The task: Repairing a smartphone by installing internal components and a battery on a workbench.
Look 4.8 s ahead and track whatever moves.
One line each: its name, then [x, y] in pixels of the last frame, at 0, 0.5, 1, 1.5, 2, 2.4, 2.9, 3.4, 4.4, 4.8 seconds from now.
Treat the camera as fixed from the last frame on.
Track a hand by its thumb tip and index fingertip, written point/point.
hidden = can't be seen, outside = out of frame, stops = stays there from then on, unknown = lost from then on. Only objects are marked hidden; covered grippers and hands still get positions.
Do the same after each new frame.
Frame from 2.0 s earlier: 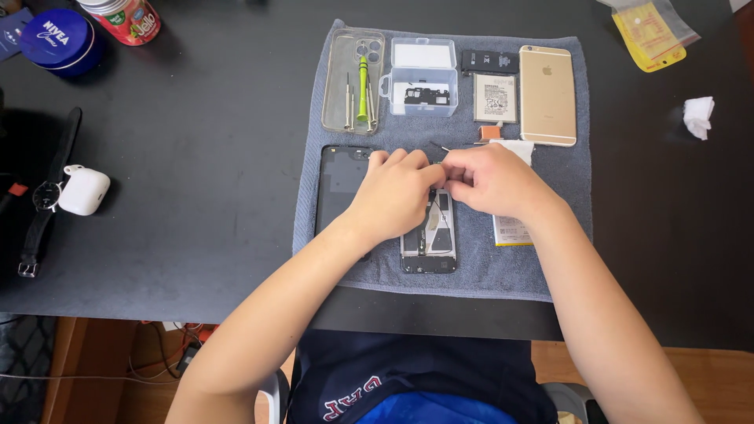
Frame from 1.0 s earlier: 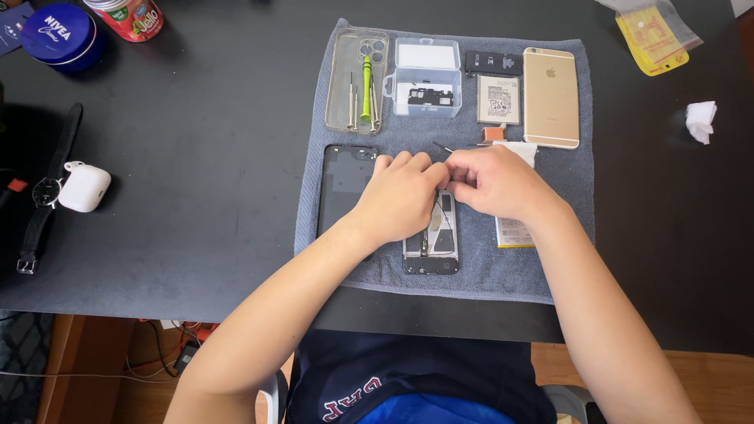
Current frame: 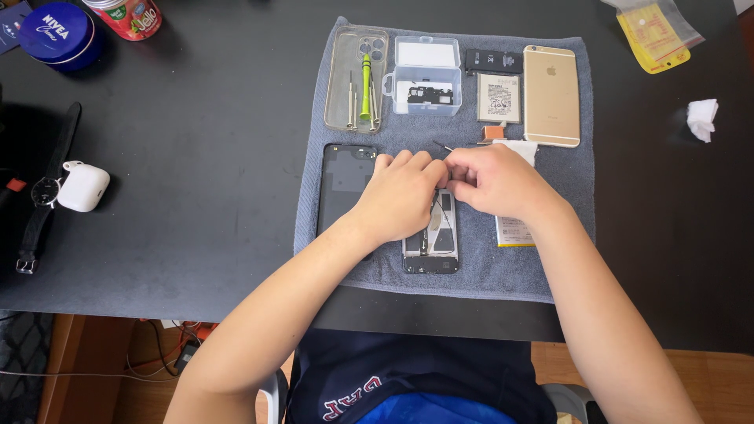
left hand: [428, 192]/[435, 191] [426, 192]/[433, 192] [423, 199]/[428, 192] [404, 174]/[415, 164] [405, 187]/[405, 161] [400, 172]/[403, 167] [402, 170]/[402, 169] [403, 171]/[399, 169] [415, 165]/[405, 178] [420, 166]/[406, 173]
right hand: [456, 186]/[451, 184] [455, 187]/[450, 185] [453, 186]/[447, 185] [454, 186]/[445, 183] [458, 174]/[456, 176] [452, 170]/[450, 167] stops

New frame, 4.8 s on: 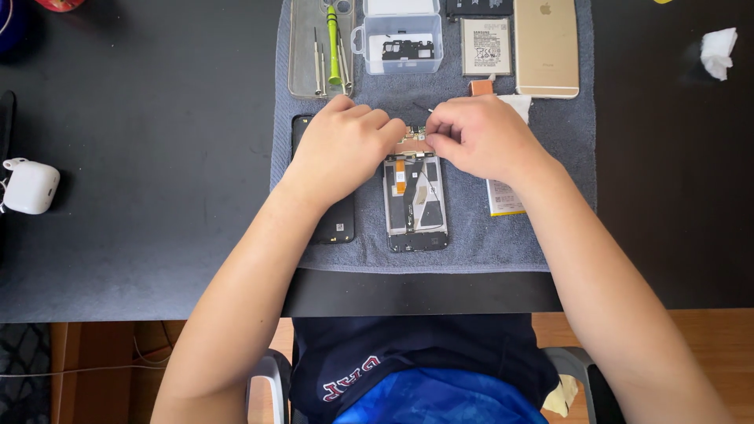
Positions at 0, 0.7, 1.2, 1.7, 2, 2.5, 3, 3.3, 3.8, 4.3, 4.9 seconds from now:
left hand: [399, 134]/[385, 144] [387, 123]/[380, 138] [381, 118]/[380, 133] [360, 104]/[364, 106] [279, 56]/[275, 50] [272, 45]/[278, 34] [275, 34]/[277, 26] [383, 109]/[382, 112] [395, 136]/[392, 137] [398, 127]/[387, 137] [386, 124]/[383, 131]
right hand: [436, 137]/[433, 138] [436, 142]/[436, 132] [425, 116]/[433, 123] [440, 121]/[442, 126] [588, 37]/[587, 35] [592, 46]/[592, 33] [599, 35]/[607, 26] [461, 114]/[459, 100] [425, 143]/[421, 140] [425, 143]/[423, 137] [438, 133]/[430, 133]

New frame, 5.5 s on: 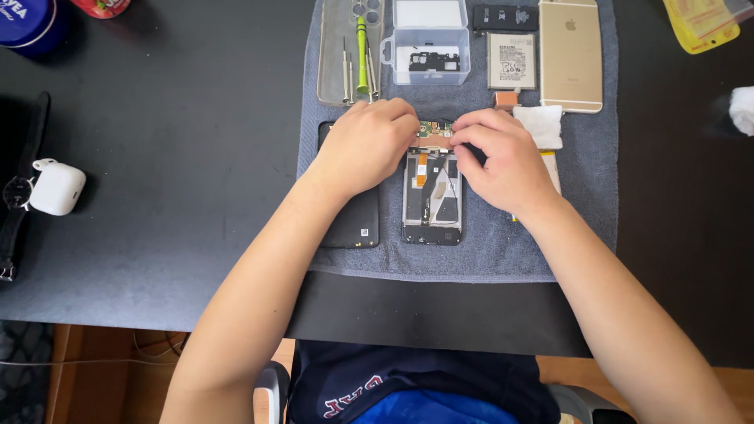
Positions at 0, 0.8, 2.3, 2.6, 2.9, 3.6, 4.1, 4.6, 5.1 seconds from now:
left hand: [412, 130]/[409, 137] [409, 124]/[402, 138] [412, 129]/[399, 138] [410, 129]/[399, 138] [413, 123]/[400, 130] [388, 107]/[387, 116] [388, 151]/[368, 139] [392, 152]/[378, 131] [405, 141]/[398, 144]
right hand: [459, 145]/[453, 146] [459, 144]/[455, 146] [458, 146]/[451, 147] [459, 146]/[452, 146] [457, 144]/[453, 147] [456, 145]/[452, 148] [455, 147]/[452, 149] [458, 156]/[445, 130] [461, 165]/[451, 138]

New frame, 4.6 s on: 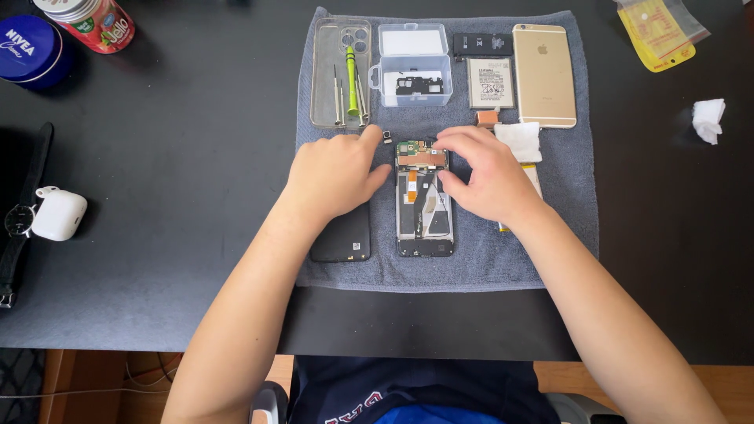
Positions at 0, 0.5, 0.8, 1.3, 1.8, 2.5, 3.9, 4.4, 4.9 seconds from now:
left hand: [383, 169]/[368, 150] [394, 158]/[388, 161] [417, 155]/[417, 153] [418, 151]/[415, 158] [419, 145]/[411, 158] [436, 146]/[412, 161] [394, 129]/[388, 139] [395, 146]/[385, 150] [388, 136]/[389, 133]
right hand: [445, 171]/[431, 147] [449, 180]/[438, 155] [445, 182]/[438, 153] [447, 181]/[436, 155] [447, 182]/[436, 157] [448, 181]/[436, 157] [447, 181]/[435, 160] [445, 179]/[443, 173] [444, 178]/[449, 176]

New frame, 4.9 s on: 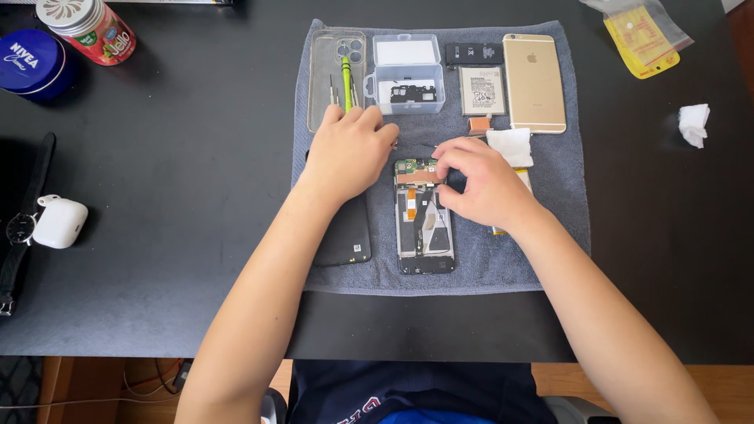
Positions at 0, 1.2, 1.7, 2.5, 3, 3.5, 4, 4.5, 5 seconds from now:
black phone back cover: [349, 230] [349, 230] [349, 230] [349, 230] [349, 230] [349, 230] [341, 206] [328, 202] [340, 208]
left hand: [384, 142]/[385, 140] [379, 153]/[380, 151] [390, 152]/[385, 151] [397, 142]/[385, 142] [380, 151]/[375, 142] [380, 153]/[375, 138] [327, 171]/[300, 181] [297, 169]/[289, 180] [314, 161]/[301, 179]

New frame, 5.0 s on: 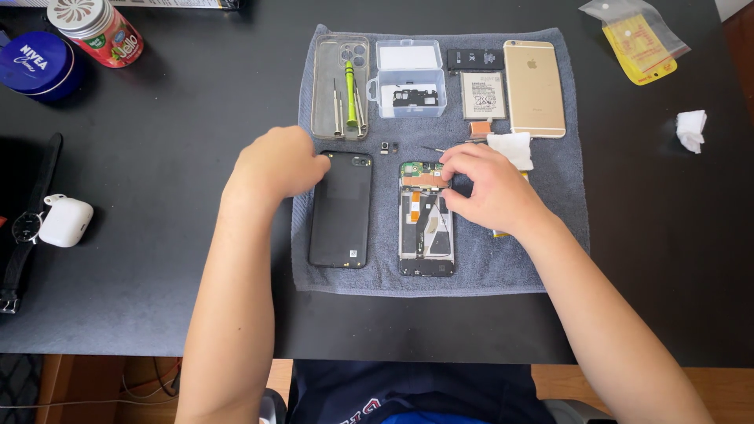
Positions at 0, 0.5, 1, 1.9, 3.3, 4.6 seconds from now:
black phone back cover: [342, 210] [347, 242] stops
left hand: [316, 163]/[304, 180] [402, 188]/[398, 184] [402, 193]/[397, 176] [402, 187]/[401, 171] [406, 189]/[401, 179] [410, 175]/[396, 172]
right hand: [444, 189]/[449, 184] [445, 192]/[444, 180] [445, 195]/[443, 180] [444, 191]/[453, 175] [441, 187]/[452, 182] [447, 172]/[444, 172]

